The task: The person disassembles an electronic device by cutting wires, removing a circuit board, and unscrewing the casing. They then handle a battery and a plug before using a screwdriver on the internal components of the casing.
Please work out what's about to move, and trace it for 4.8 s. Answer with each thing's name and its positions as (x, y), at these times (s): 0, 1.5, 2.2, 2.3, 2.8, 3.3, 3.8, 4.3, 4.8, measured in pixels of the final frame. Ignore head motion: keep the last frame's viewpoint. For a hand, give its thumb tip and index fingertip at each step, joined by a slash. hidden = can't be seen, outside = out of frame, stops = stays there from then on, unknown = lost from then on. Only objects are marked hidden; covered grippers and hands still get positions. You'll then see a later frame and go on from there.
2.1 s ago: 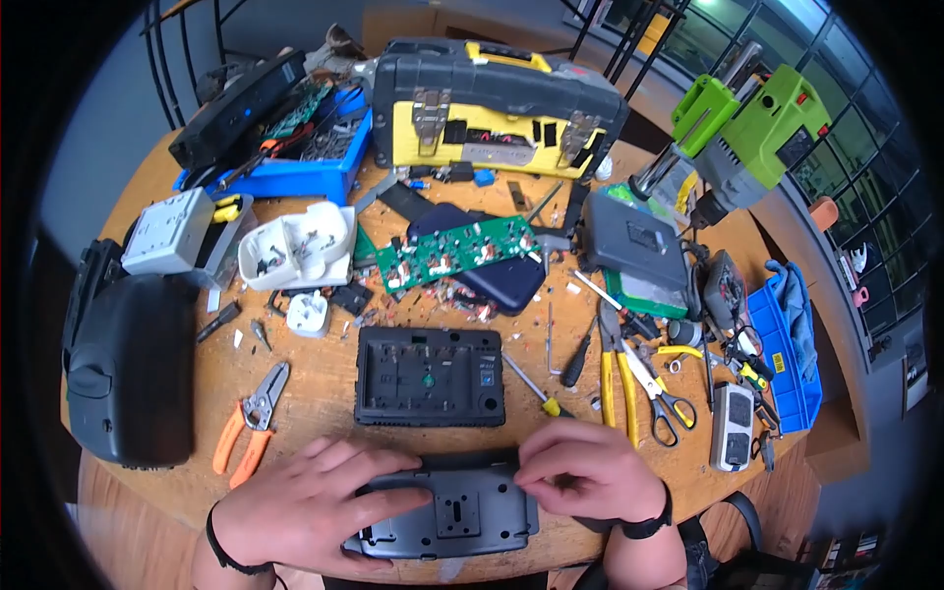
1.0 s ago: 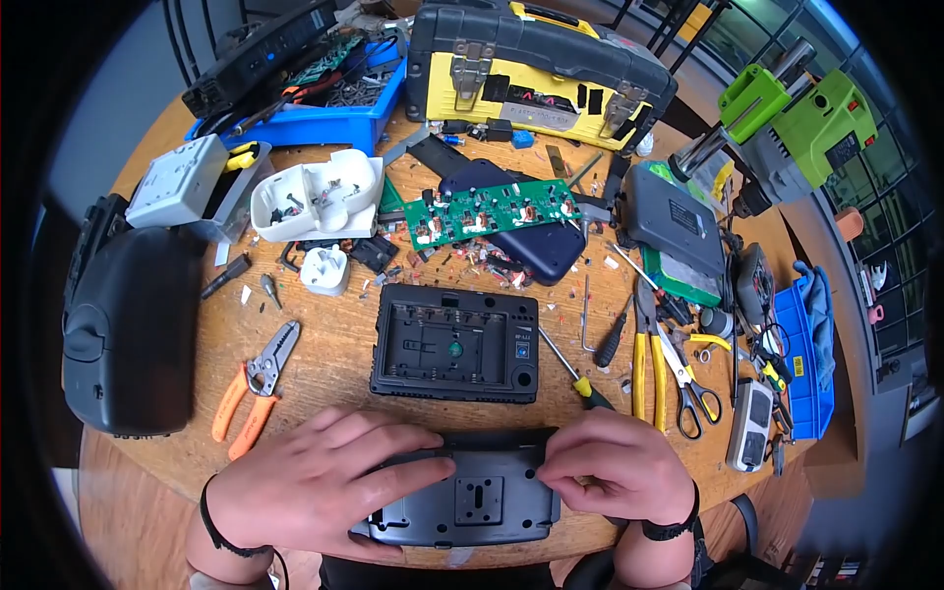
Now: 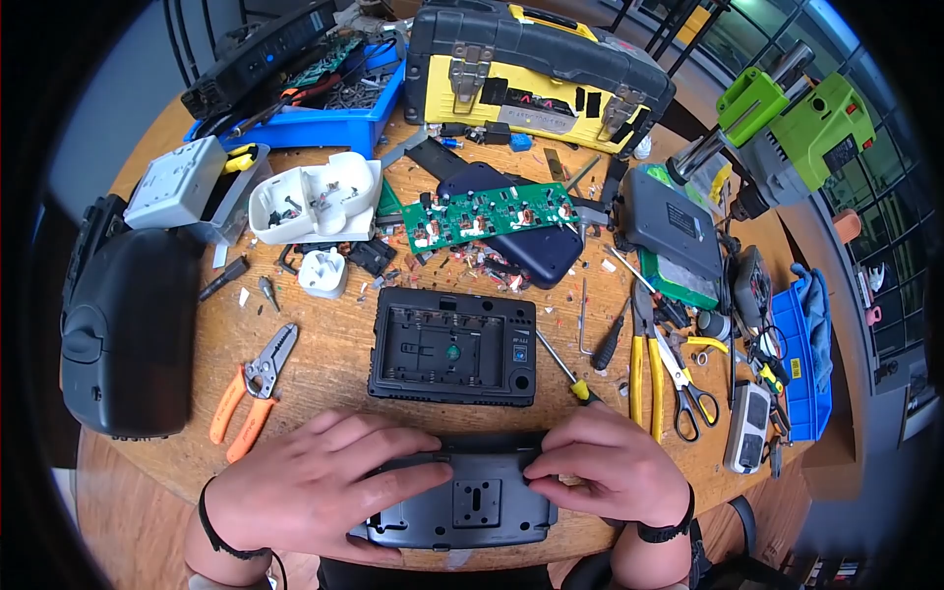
black-handled screwdriver: (611, 336) (611, 336) (609, 339) (608, 340) (677, 348) (615, 490) (589, 488) (585, 495) (583, 495)
right hand: (534, 490)/(534, 474) (616, 394)/(631, 385) (594, 373)/(596, 349) (591, 373)/(595, 353) (669, 360)/(685, 339) (637, 553)/(637, 477) (572, 539)/(595, 477) (555, 537)/(578, 490) (586, 539)/(586, 508)

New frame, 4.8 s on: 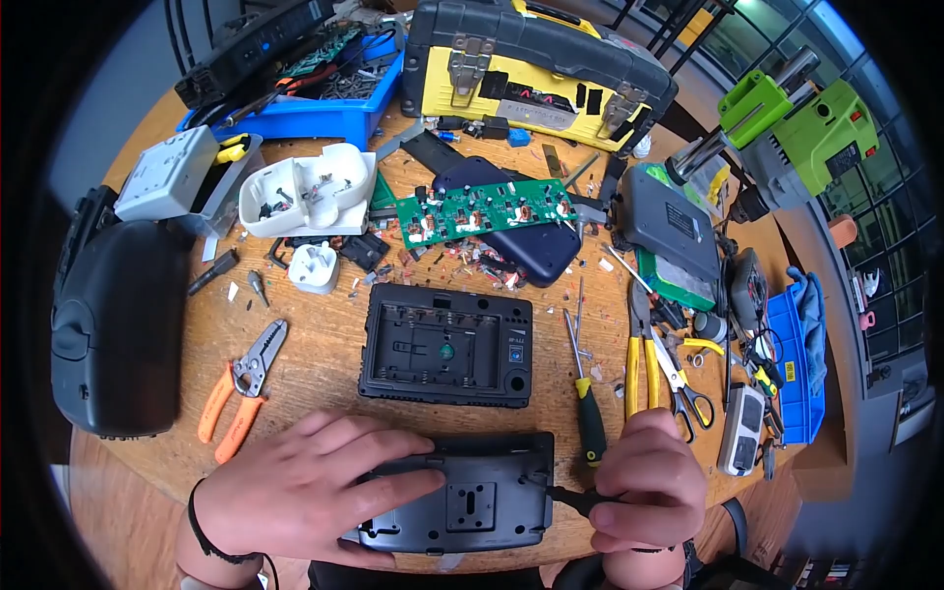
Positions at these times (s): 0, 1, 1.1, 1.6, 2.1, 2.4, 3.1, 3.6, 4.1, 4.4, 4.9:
right hand: (585, 546)/(585, 516) (568, 536)/(585, 524) (576, 541)/(588, 525) (575, 529)/(585, 530) (578, 530)/(584, 522) (580, 544)/(584, 524) (577, 524)/(588, 521) (578, 528)/(584, 519) (571, 530)/(586, 516) (582, 535)/(594, 514) (582, 534)/(592, 512)

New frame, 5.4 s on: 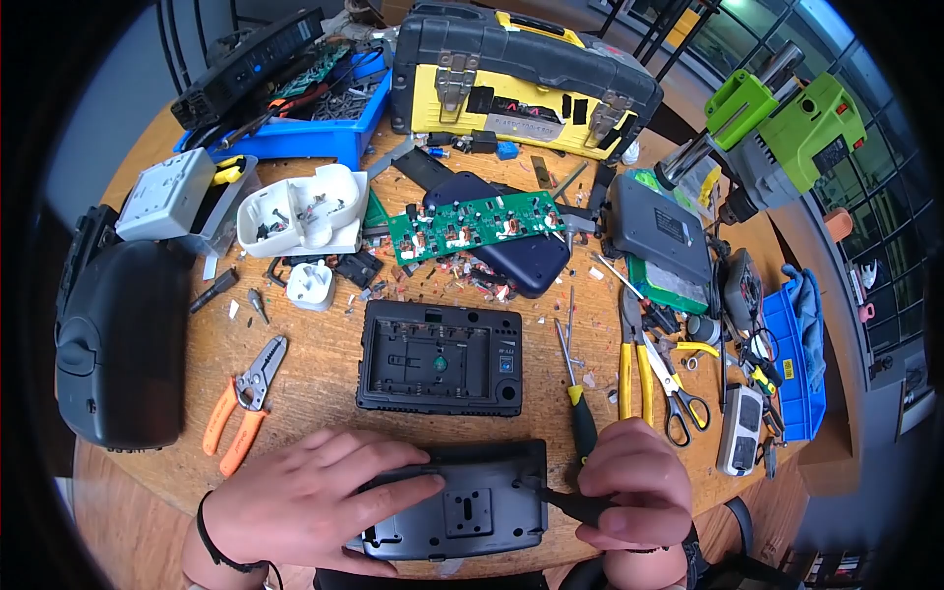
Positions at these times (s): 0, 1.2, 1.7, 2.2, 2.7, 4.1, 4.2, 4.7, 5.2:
black-handled screwdriver: (575, 506) (573, 508) (632, 455) (679, 309) (667, 312) (647, 326) stops
long green circuit board: (475, 226) (475, 226) (475, 226) (475, 226) (475, 226) (505, 216) (507, 214) (509, 221) (490, 217)
left hand: (397, 568)/(425, 485) (397, 563)/(429, 489) (385, 559)/(438, 489) (412, 585)/(453, 502) (357, 536)/(344, 524) (470, 242)/(455, 224) (471, 244)/(455, 225) (475, 237)/(458, 211) (451, 268)/(464, 192)
right hand: (559, 531)/(567, 517) (568, 542)/(571, 524) (638, 457)/(661, 420) (697, 312)/(701, 300) (684, 309)/(686, 309) (673, 310)/(666, 314) stops

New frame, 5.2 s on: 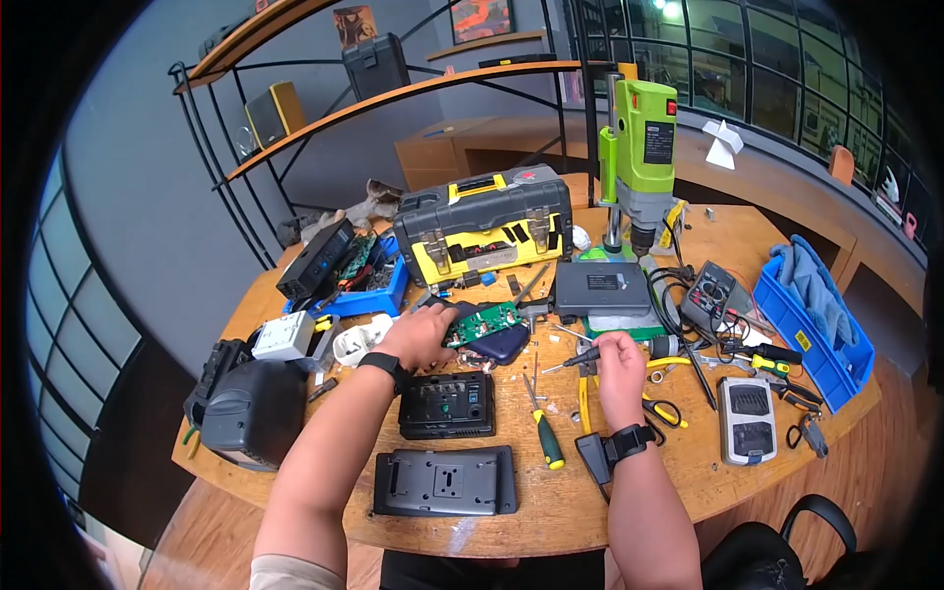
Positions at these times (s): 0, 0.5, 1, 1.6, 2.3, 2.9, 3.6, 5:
left hand: (453, 359)/(453, 314) (454, 357)/(453, 315) (448, 343)/(466, 310) (444, 335)/(467, 301) (420, 356)/(418, 348) (426, 355)/(424, 355) (428, 359)/(425, 355) (407, 398)/(410, 392)

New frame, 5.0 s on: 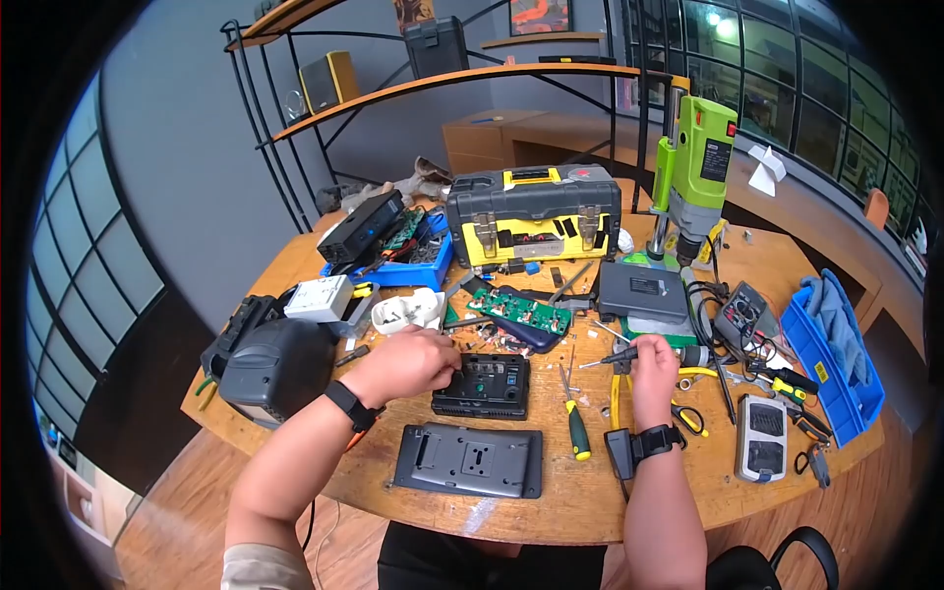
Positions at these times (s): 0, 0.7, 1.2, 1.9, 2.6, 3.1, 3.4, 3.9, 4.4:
left hand: (445, 373)/(449, 368) (446, 379)/(445, 370) (472, 576)/(490, 563) outside (374, 312)/(371, 311) (392, 309)/(389, 312) (389, 308)/(387, 311) (391, 313)/(388, 311) (381, 296)/(374, 295)

